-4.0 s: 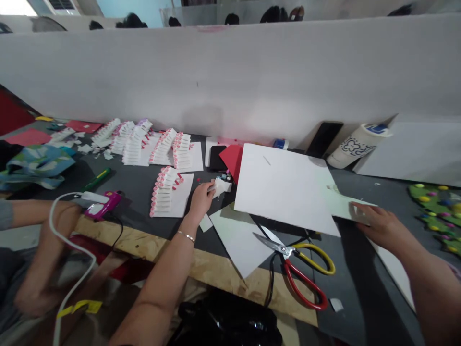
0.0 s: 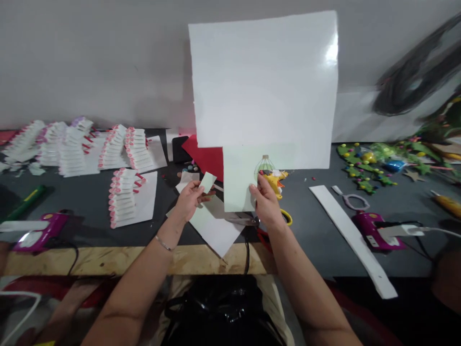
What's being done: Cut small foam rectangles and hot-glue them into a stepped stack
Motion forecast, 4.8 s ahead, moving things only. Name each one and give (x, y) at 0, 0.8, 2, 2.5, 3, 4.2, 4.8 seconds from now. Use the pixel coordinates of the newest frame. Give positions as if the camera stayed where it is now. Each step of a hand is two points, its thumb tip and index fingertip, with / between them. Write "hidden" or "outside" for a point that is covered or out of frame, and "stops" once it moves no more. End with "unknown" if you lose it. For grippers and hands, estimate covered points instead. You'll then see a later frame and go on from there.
large white foam sheet with pale green corner: (263, 101) (274, 104) (267, 108) (290, 112) (288, 105) (272, 89) (249, 89)
small pale green foam rectangle: (207, 182) (231, 204) (229, 204) (230, 203) (231, 202) (227, 200) (223, 196)
left hand: (208, 187)/(204, 186) (226, 203)/(218, 203) (225, 201)/(224, 199) (225, 203)/(226, 200) (228, 209)/(225, 187) (225, 200)/(223, 196) (221, 197)/(217, 194)
right hand: (249, 185)/(250, 172) (249, 186)/(252, 173) (235, 196)/(247, 173) (234, 200)/(251, 174) (236, 199)/(255, 171) (243, 188)/(246, 170) (240, 204)/(239, 196)

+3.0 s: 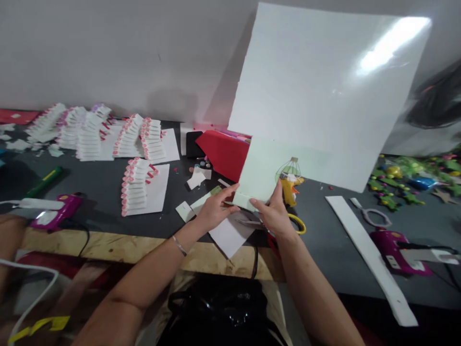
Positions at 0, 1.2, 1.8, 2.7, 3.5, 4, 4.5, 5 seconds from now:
large white foam sheet with pale green corner: (321, 104) (306, 85) (280, 83) (281, 123) (282, 119) (286, 121) (296, 118) (303, 131)
small pale green foam rectangle: (244, 202) (240, 199) (237, 195) (240, 199) (241, 197) (243, 200) (243, 201) (238, 203)
left hand: (241, 208)/(239, 186) (239, 199)/(236, 194) (235, 195)/(230, 192) (237, 194)/(238, 194) (242, 199)/(242, 195) (241, 200)/(240, 194) (240, 201)/(241, 194) (239, 204)/(239, 190)
right hand: (250, 199)/(272, 173) (259, 189)/(262, 170) (255, 205)/(254, 196) (249, 197)/(254, 197) (244, 200)/(241, 198) (263, 198)/(261, 195) (279, 224)/(273, 220) (251, 190)/(252, 186)

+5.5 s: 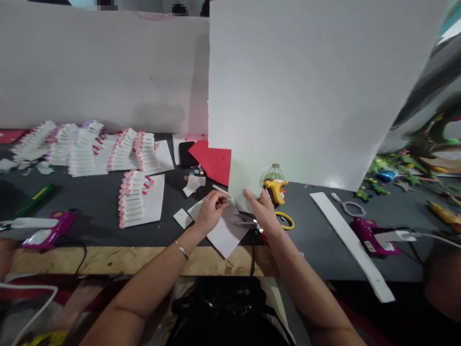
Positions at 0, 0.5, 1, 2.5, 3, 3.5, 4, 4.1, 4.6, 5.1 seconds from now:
large white foam sheet with pale green corner: (306, 86) (315, 116) (320, 111) (296, 113) (320, 111) (329, 112) (321, 121) (321, 127) (310, 126) (286, 135)
small pale green foam rectangle: (241, 205) (239, 205) (234, 203) (231, 205) (237, 204) (235, 201) (237, 203) (238, 203) (239, 201) (237, 205)
left hand: (229, 202)/(227, 199) (234, 203)/(226, 202) (230, 200)/(223, 202) (237, 212)/(236, 199) (237, 211)/(232, 190) (233, 203)/(229, 188) (228, 201)/(228, 191) (229, 202)/(228, 191) (236, 205)/(238, 200) (236, 205)/(238, 209)
right hand: (246, 190)/(245, 182) (251, 190)/(251, 184) (239, 203)/(247, 184) (242, 209)/(247, 183) (242, 205)/(250, 184) (239, 203)/(246, 184) (238, 203)/(248, 185) (238, 204)/(249, 185) (244, 201)/(254, 183) (242, 203)/(246, 186)

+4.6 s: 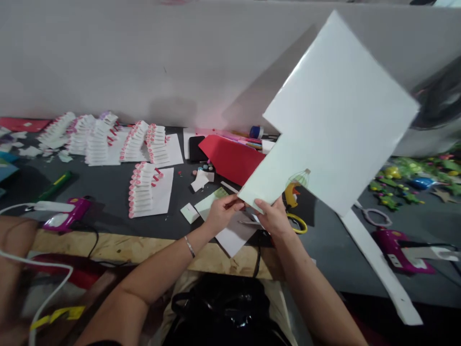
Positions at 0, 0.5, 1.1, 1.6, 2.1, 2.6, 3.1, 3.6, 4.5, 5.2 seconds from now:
large white foam sheet with pale green corner: (337, 120) (307, 131) (356, 121) (329, 98) (336, 91) (338, 105) (362, 100) (360, 112) (317, 148) (289, 183)
small pale green foam rectangle: (249, 200) (246, 203) (241, 197) (222, 188) (209, 184) (234, 208) (229, 211) (225, 209) (201, 216) (187, 250)
scissors with red and yellow handles: (264, 225) (264, 225) (264, 225) (270, 226) (286, 233) (284, 209) (280, 216) (277, 220) (275, 263) (234, 299)
left hand: (245, 203)/(247, 198) (245, 204)/(246, 208) (244, 200)/(241, 199) (228, 189)/(219, 188) (215, 188)/(208, 186) (240, 211)/(232, 212) (232, 215)/(229, 213) (228, 213)/(226, 208) (202, 215)/(202, 212) (188, 250)/(190, 245)
right hand: (254, 200)/(266, 181) (251, 201)/(256, 184) (246, 199)/(256, 184) (283, 233)/(272, 221) (291, 243)/(282, 227) (255, 210)/(274, 201) (246, 210)/(268, 208) (242, 212)/(264, 212) (269, 281)/(262, 255) (228, 323)/(225, 291)

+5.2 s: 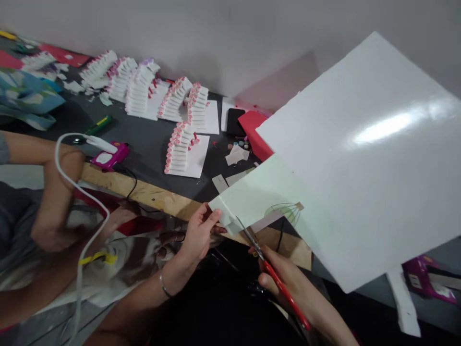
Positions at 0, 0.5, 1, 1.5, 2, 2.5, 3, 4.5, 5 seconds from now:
large white foam sheet with pale green corner: (364, 168) (345, 168) (336, 178) (338, 179) (352, 171) (425, 189) outside (384, 196) (376, 197)
small pale green foam rectangle: (220, 210) (214, 216) (216, 220) (214, 221) (216, 221) (253, 201) (283, 190) (278, 184) (277, 188)
scissors with red and yellow handles: (262, 259) (256, 259) (258, 264) (251, 261) (249, 254) (276, 237) (304, 223) (301, 222) (294, 216)
left hand: (224, 210)/(220, 207) (216, 214)/(215, 212) (218, 218)/(216, 217) (214, 219)/(214, 217) (218, 220)/(219, 217) (259, 200)/(254, 200) (292, 190)/(280, 193) (283, 183)/(274, 186) (287, 187)/(273, 192)
right hand: (258, 276)/(247, 253) (251, 277)/(243, 261) (251, 285)/(249, 271) (243, 279)/(241, 263) (239, 274)/(239, 254) (268, 245)/(262, 236) (300, 227)/(294, 238) (301, 219)/(289, 239) (288, 207)/(282, 224)

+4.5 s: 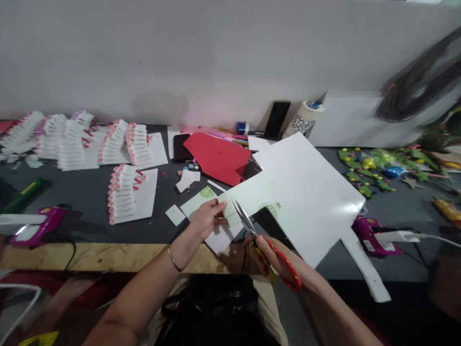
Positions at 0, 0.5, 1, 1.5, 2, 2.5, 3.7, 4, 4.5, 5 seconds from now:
small pale green foam rectangle: (228, 204) (226, 209) (220, 213) (213, 222) (206, 219) (213, 217) (216, 222) (217, 222) (210, 222) (185, 185)
scissors with red and yellow handles: (256, 236) (250, 231) (257, 232) (247, 220) (251, 220) (247, 247) (248, 249) (247, 249) (249, 244) (267, 242)
left hand: (229, 202)/(227, 206) (232, 207)/(226, 213) (218, 208)/(213, 211) (216, 223)/(212, 220) (207, 219)/(205, 220) (215, 217)/(207, 220) (220, 221)/(215, 223) (220, 221)/(215, 224) (212, 221)/(208, 217) (184, 184)/(179, 182)
right hand: (253, 235)/(251, 258) (239, 225)/(244, 243) (247, 241)/(245, 234) (225, 227)/(235, 213) (238, 239)/(237, 219) (241, 267)/(237, 255) (235, 262)/(239, 253) (233, 261)/(239, 253) (240, 254)/(243, 251) (256, 249)/(257, 245)

